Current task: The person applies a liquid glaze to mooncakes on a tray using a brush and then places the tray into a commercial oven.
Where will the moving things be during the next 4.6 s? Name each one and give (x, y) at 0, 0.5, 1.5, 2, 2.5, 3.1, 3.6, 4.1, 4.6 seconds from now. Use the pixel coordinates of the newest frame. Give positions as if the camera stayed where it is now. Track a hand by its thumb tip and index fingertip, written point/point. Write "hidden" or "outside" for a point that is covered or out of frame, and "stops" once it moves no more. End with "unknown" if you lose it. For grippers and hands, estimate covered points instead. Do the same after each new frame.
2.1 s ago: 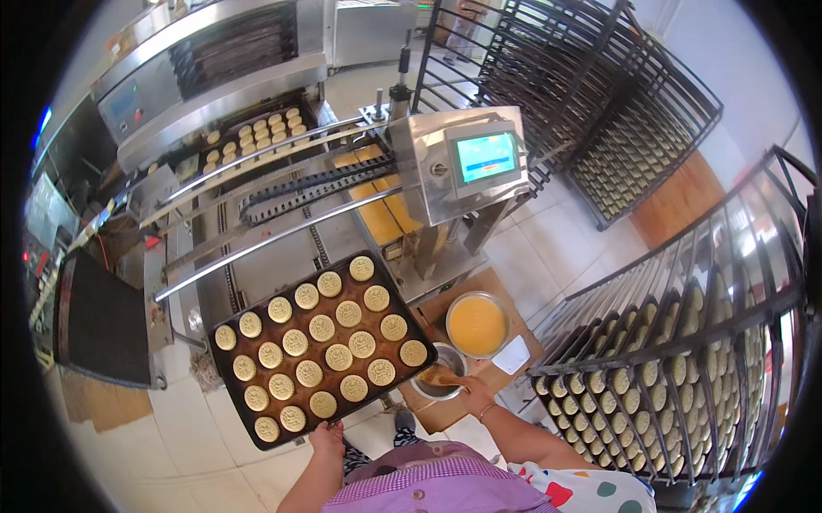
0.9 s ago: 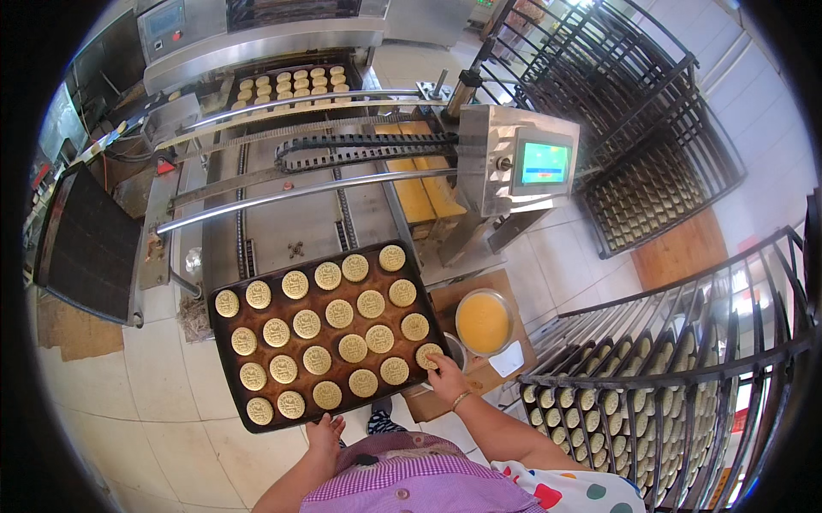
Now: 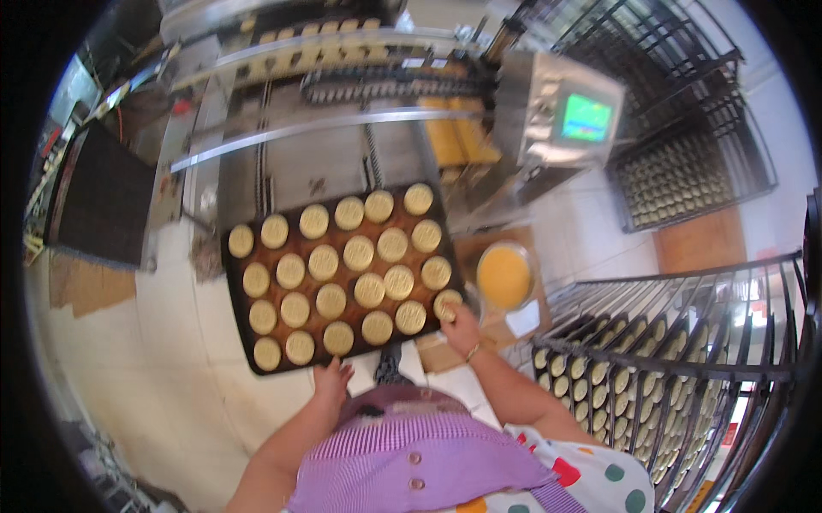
black baking tray of mooncakes: (342, 278) (344, 280) (348, 283) (354, 288) (354, 290) (349, 284) stops
left hand: (338, 359)/(330, 358) (338, 361)/(332, 364) (339, 364)/(333, 369) (342, 368)/(343, 370) (342, 370)/(343, 373) (338, 365)/(337, 370) (336, 363)/(335, 367) (333, 364)/(330, 366) (293, 272)/(271, 251)
right hand: (445, 320)/(447, 306) (397, 302)/(391, 273) (391, 280)/(395, 253) (373, 219)/(389, 181) (376, 215)/(398, 183) (408, 339)/(410, 307) (401, 327)/(405, 305) (493, 319)/(508, 308) (490, 329)/(494, 325)

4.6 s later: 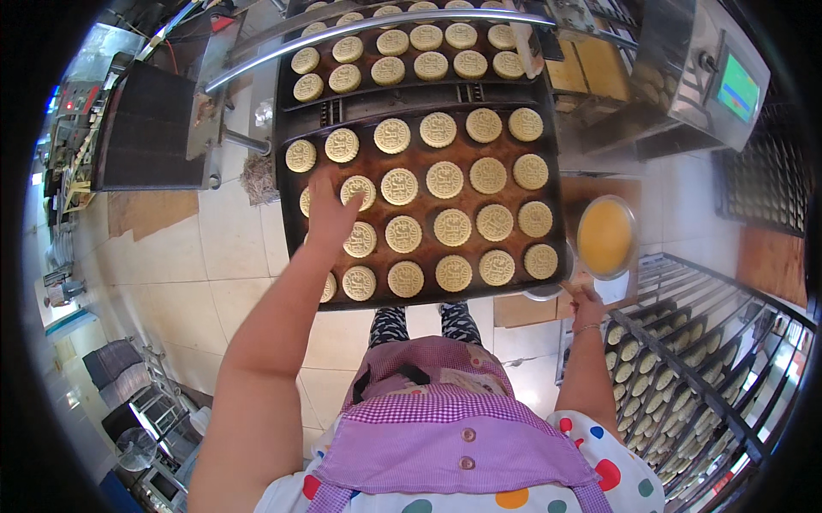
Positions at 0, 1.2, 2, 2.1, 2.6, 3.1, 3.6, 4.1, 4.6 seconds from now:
wooden pastry brush: (570, 287) (576, 280) (573, 274) (578, 275) (615, 264) (635, 269) (609, 279) (424, 140) (409, 127)
left hand: (361, 196)/(335, 170) (306, 169)/(317, 142) (299, 173)/(313, 152) (296, 177)/(306, 154) (396, 349)/(392, 330) (377, 305)/(379, 302) (387, 310)/(379, 308) (371, 335)/(370, 329) (345, 343)/(344, 338)
right hand: (575, 291)/(580, 287) (578, 277)/(582, 274) (572, 272)/(578, 266) (568, 270)/(570, 264) (600, 262)/(603, 262) (624, 264)/(628, 263) (596, 284)/(604, 272) (418, 150)/(431, 128) (416, 140)/(422, 123)

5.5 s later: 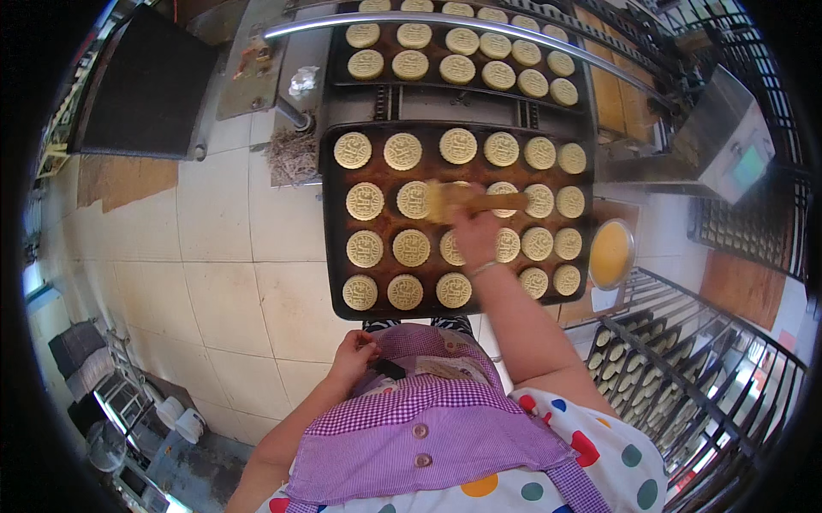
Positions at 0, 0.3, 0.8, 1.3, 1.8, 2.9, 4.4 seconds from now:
wooden pastry brush: (470, 201) (574, 204) (604, 204) (633, 270) (623, 277) (577, 251) (501, 304)
left hand: (374, 345)/(371, 339) (376, 350)/(373, 344) (399, 352)/(396, 347) (435, 355)/(430, 346) (448, 355)/(443, 345) (375, 357)/(368, 348) (380, 355)/(374, 344)
right hand: (457, 207)/(464, 188) (545, 207)/(554, 197) (591, 205)/(598, 193) (626, 267)/(633, 262) (615, 273)/(616, 270) (559, 249)/(571, 235) (488, 309)/(498, 289)

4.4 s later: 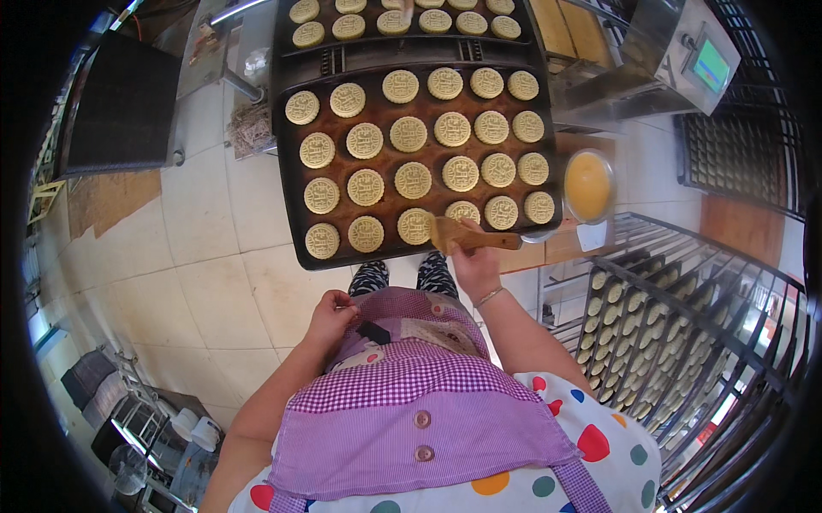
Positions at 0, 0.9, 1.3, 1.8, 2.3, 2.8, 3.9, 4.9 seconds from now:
black baking tray of mooncakes: (424, 154) (424, 154) (424, 154) (425, 182) (431, 188) (426, 192) (412, 187) (474, 303)
wooden pastry brush: (470, 237) (290, 213) (261, 91) (372, 114) (529, 120) (561, 157) (568, 219) (563, 240)
left hand: (355, 310)/(348, 300) (383, 300)/(380, 291) (416, 294)/(409, 266) (415, 290)/(422, 282) (399, 290)/(405, 289) (391, 289)/(400, 285) (352, 280)/(355, 278) (375, 330)/(383, 305)
right hand: (457, 244)/(466, 223) (312, 233)/(313, 223) (292, 89)/(293, 79) (388, 123)/(388, 113) (516, 136)/(518, 136) (549, 164)/(545, 154) (568, 224)/(557, 220) (531, 377)/(515, 370)

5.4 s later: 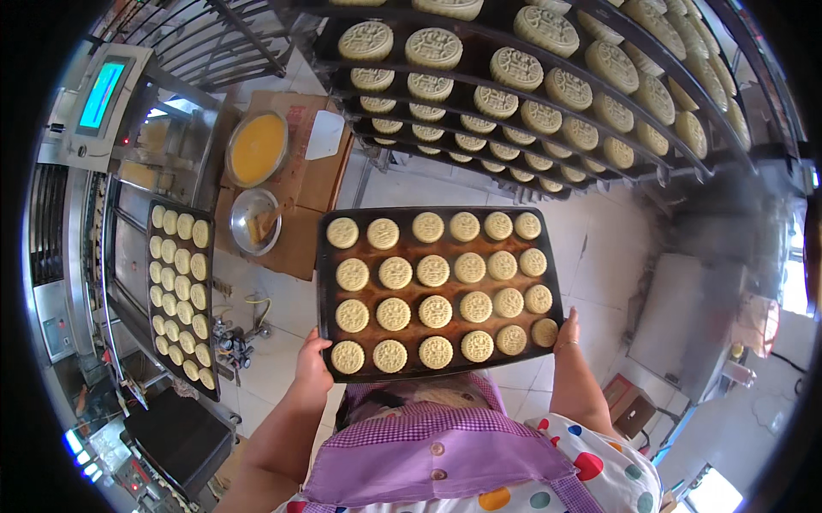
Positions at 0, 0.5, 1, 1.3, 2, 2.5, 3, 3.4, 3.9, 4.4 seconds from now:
black baking tray of mooncakes: (439, 291) (455, 213) hidden hidden hidden hidden hidden hidden hidden hidden
black baking tray of mooncakes: (182, 295) (182, 295) (182, 295) (182, 295) (220, 292) (219, 297) (219, 297) (219, 297) (219, 297) (226, 301)
wooden pastry brush: (263, 226) (263, 226) (263, 226) (263, 226) (261, 231) (258, 206) (253, 202) (234, 149) (246, 144) (218, 186)
left hand: (329, 344)/(333, 322) (361, 225)/(359, 215) (392, 182)/(392, 176) (371, 290)/(370, 277) (246, 348)/(250, 345) (241, 354)/(248, 354) (215, 319)/(202, 307) (215, 322)/(197, 316) (250, 355)/(253, 354) (261, 362)/(263, 360)
right hand: (573, 306)/(560, 316) (575, 252)/(558, 258) (542, 215)/(534, 209) (456, 238)/(452, 237) (316, 198)/(321, 192) (295, 197)/(299, 192) (290, 200)/(291, 194) (283, 142)/(289, 132) (293, 136)/(301, 131) (277, 170)/(281, 158)

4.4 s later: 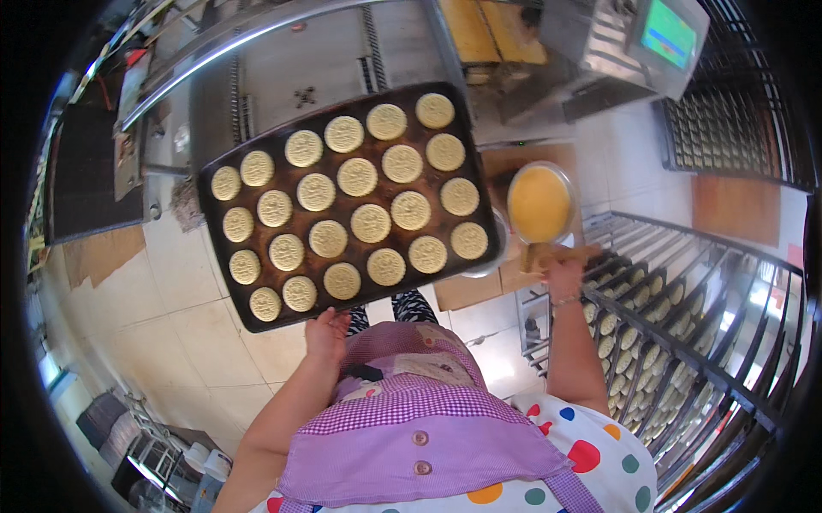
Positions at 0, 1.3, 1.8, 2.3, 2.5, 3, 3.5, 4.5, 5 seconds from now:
wooden pastry brush: (557, 256) (286, 152) (253, 221) (368, 183) (414, 167) (487, 168) (569, 228) (417, 272) (415, 242)
left hand: (332, 309)/(332, 305) (284, 355)/(285, 348) (287, 356)/(287, 348) (299, 358)/(298, 349) (308, 355)/(307, 346) (346, 354)/(344, 344) (377, 358)/(373, 347) (337, 372)/(334, 361) (300, 381)/(298, 372)
right hand: (550, 257)/(555, 245) (305, 155)/(316, 135) (278, 221)/(283, 197) (382, 194)/(392, 171) (416, 176)/(426, 160) (478, 179)/(487, 159) (557, 229)/(566, 227) (412, 265)/(429, 234) (415, 231)/(426, 211)

